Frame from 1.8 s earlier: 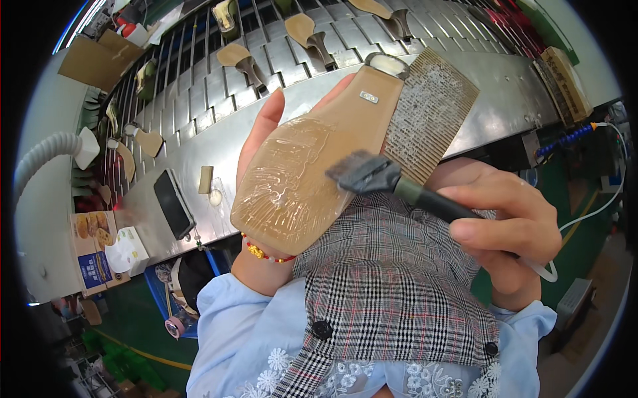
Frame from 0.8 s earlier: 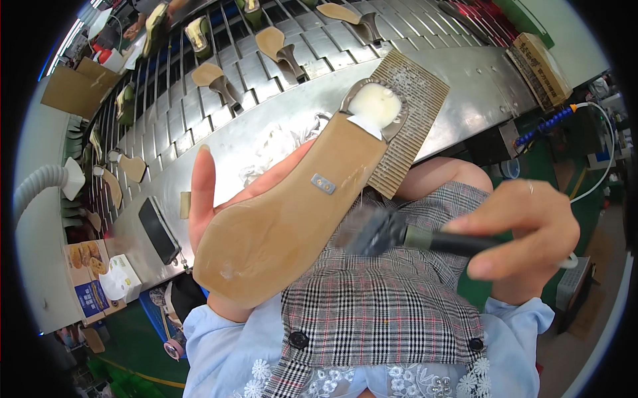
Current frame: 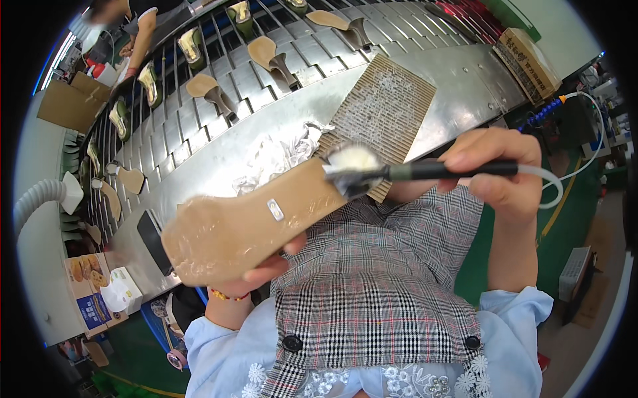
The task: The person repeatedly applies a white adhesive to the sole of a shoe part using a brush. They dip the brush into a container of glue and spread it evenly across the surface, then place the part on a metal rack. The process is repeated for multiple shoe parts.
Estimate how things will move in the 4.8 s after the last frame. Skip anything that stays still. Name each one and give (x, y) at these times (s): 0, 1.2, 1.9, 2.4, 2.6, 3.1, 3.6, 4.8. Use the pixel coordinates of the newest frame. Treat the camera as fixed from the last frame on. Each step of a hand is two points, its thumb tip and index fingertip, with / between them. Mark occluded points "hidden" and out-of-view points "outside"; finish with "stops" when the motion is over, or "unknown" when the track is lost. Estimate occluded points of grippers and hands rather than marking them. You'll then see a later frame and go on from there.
black glue brush with tube: (404, 172) (353, 256) (382, 264) (397, 206) (440, 240) (412, 152) (399, 134) (405, 156)
tan high-heeled shoe sole: (261, 219) (314, 171) (307, 184) (274, 176) (229, 145) (174, 116) stops
tan high-heeled shoe sole: (129, 178) (129, 178) (129, 178) (129, 178) (129, 178) (129, 178) (128, 173) (272, 214)
left hand: (214, 199)/(283, 182) (316, 237)/(303, 198) (285, 279)/(271, 198) (245, 275)/(239, 194) (226, 214)/(215, 168) (183, 145)/(186, 144) (142, 166)/(140, 172) (295, 172)/(315, 168)
right hand: (478, 190)/(457, 158) (408, 297)/(398, 305) (438, 285)/(431, 291) (447, 270)/(449, 248) (498, 281)/(495, 241) (465, 175)/(450, 147) (448, 142)/(432, 126) (447, 152)/(426, 152)

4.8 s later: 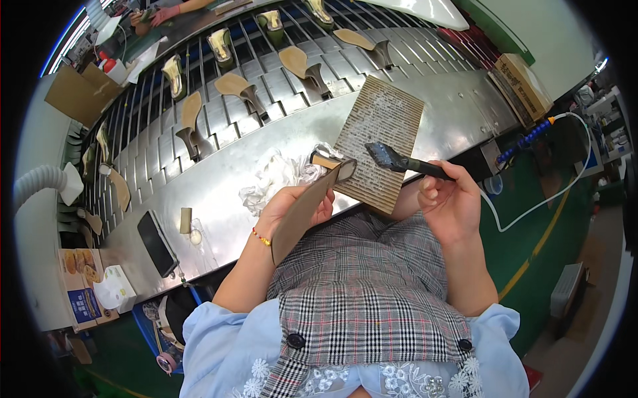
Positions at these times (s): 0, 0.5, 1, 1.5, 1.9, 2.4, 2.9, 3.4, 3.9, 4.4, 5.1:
black glue brush with tube: (414, 165) (379, 176) (324, 206) (303, 217) (298, 266) (302, 273) (312, 274) (328, 271) (349, 256) (362, 235) (396, 174)
tan high-heeled shoe sole: (307, 204) (313, 218) (247, 194) (212, 173) (205, 175) (227, 173) (235, 183) (210, 203) (232, 197) (260, 188) (281, 188)
left hand: (308, 180)/(326, 177) (302, 195)/(334, 184) (266, 175)/(293, 141) (186, 178)/(215, 112) (159, 173)/(167, 114) (187, 143)/(221, 103) (232, 132)/(286, 113) (251, 134)/(322, 130) (240, 141)/(323, 136) (234, 145)/(323, 138) (218, 160)/(301, 154)
right hand: (449, 163)/(431, 161) (427, 166)/(406, 167) (370, 241)/(368, 216) (350, 268)/(346, 241) (347, 292)/(339, 270) (350, 296)/(333, 282) (366, 289)/(345, 279) (386, 294)/(373, 294) (410, 278)/(402, 275) (437, 246)/(419, 254) (446, 230)/(435, 221)

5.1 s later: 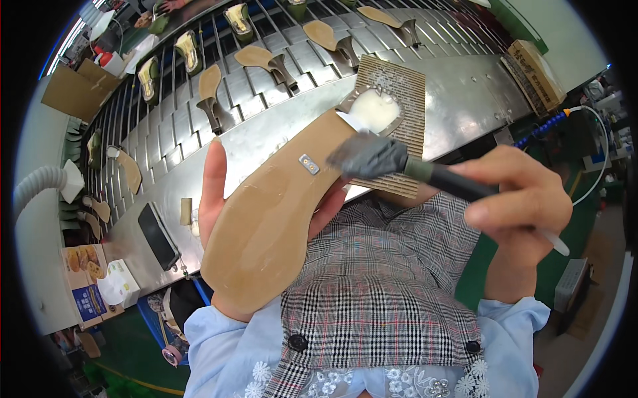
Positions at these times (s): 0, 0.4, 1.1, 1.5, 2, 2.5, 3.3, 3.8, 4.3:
black glue brush with tube: (421, 170) (436, 158) (384, 219) (359, 243) (366, 272) (383, 279) (422, 195) (458, 139) (420, 134)
tan high-heeled shoe sole: (281, 199) (279, 203) (284, 160) (283, 140) (335, 173) (340, 179) (312, 190) (168, 101) (160, 118)
tan high-heeled shoe sole: (131, 171) (131, 171) (131, 171) (131, 171) (131, 171) (131, 171) (131, 171) (131, 171) (133, 158)
left hand: (213, 152)/(307, 141) (203, 156)/(313, 143) (319, 220)/(311, 157) (345, 212)/(316, 178) (337, 243)/(327, 178) (327, 257)/(319, 188) (287, 279)/(270, 201) (191, 117)/(183, 109) (149, 161)/(143, 167)
right hand: (475, 240)/(462, 227) (486, 213)/(478, 193) (430, 243)/(430, 220) (391, 295)/(388, 276) (432, 295)/(419, 283) (432, 290)/(432, 291) (486, 224)/(474, 194) (485, 126)/(465, 127) (448, 122)/(429, 125)

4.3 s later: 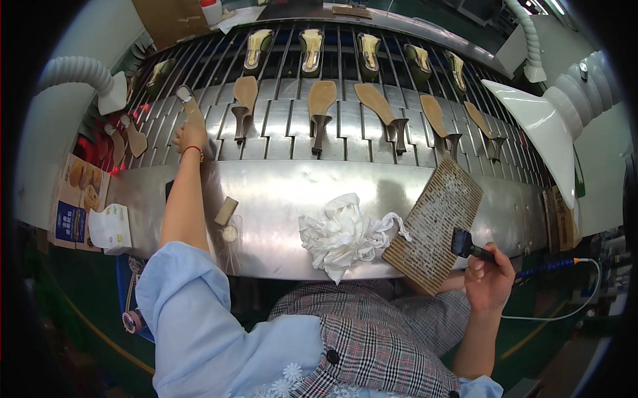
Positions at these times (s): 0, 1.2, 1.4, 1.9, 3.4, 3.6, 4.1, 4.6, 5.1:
black glue brush with tube: (478, 252) (423, 282) (379, 334) (360, 343) (398, 352) (410, 349) (446, 328) (456, 334) (472, 316)
tan high-heeled shoe sole: (192, 117) (384, 261) (370, 248) (322, 225) (356, 276) (360, 275) (359, 292) (348, 304) (326, 296)
left hand: (202, 129)/(192, 130) (365, 225)/(380, 187) (349, 244)/(344, 176) (283, 201)/(295, 141) (346, 202)/(409, 214) (342, 199)/(410, 218) (330, 214)/(407, 239) (294, 224)/(388, 263) (301, 241)/(373, 274)
right hand: (500, 251)/(489, 249) (438, 305)/(444, 284) (389, 352)/(412, 343) (378, 361)/(394, 350) (430, 358)/(429, 351) (437, 365)/(434, 358) (467, 368)/(458, 355) (481, 358)/(479, 354) (496, 342)/(496, 317)

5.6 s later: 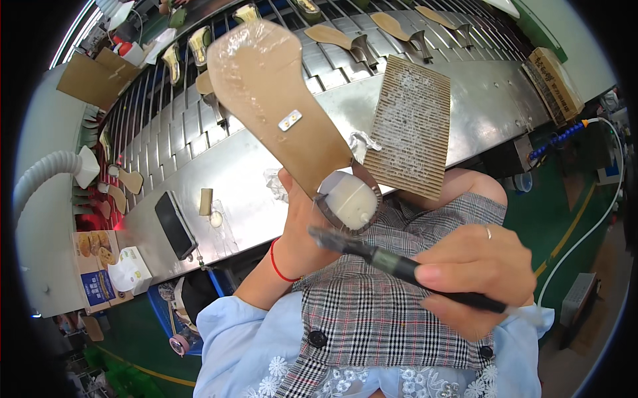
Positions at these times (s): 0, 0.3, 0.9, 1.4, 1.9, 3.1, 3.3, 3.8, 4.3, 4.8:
black glue brush with tube: (387, 261) (390, 266) (398, 278) (419, 237) (421, 240) (388, 153) (379, 147) (397, 147) (427, 136) (445, 128)
tan high-heeled shoe sole: (287, 119) (334, 127) (368, 177) (359, 178) (337, 172) (175, 120) stops
tan high-heeled shoe sole: (130, 180) (130, 180) (130, 180) (130, 180) (130, 180) (136, 175) (135, 177) (147, 154) (160, 199) (201, 273)
left hand: (349, 216)/(357, 180) (359, 204)/(340, 166) (346, 242)/(339, 205) (331, 244)/(324, 194) (290, 249)/(298, 180) (157, 165)/(151, 167) (150, 171)/(140, 176) (139, 156)/(139, 158) (124, 192)/(130, 151) (167, 260)/(180, 226)
right hand: (430, 282)/(435, 262) (429, 303)/(421, 274) (452, 296)/(437, 290) (444, 279)/(436, 277) (454, 272)/(458, 257) (407, 167)/(409, 147) (398, 158)/(399, 142) (426, 147)/(414, 140) (454, 140)/(444, 139) (470, 134)/(460, 134)

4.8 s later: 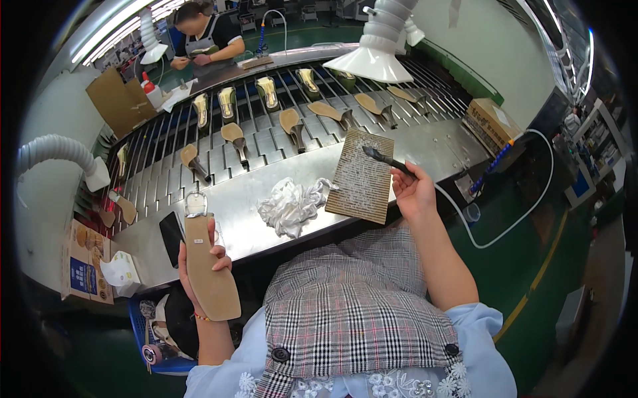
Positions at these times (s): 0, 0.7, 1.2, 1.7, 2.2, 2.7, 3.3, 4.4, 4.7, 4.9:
black glue brush with tube: (391, 162) (397, 159) (384, 149) (377, 154) (351, 185) (303, 237) (282, 268) (293, 243) (296, 257) (295, 239)
tan high-heeled shoe sole: (206, 266) (233, 237) (257, 262) (275, 232) (304, 198) (265, 222) (234, 225) (244, 235) stops
left hand: (182, 242)/(201, 218) (222, 205)/(240, 195) (234, 231)/(250, 217) (244, 214)/(256, 192) (278, 181)/(289, 153) (247, 220)/(250, 180) (204, 223)/(204, 184) (221, 204)/(256, 183) (229, 203)/(273, 186) (230, 203)/(278, 188)
right hand: (408, 162)/(401, 165) (415, 159)/(409, 162) (404, 145)/(398, 149) (393, 150)/(386, 152) (385, 172)/(369, 174) (329, 264)/(325, 243) (316, 285)/(299, 265) (335, 274)/(316, 270) (337, 267)/(323, 264) (336, 262)/(327, 261)

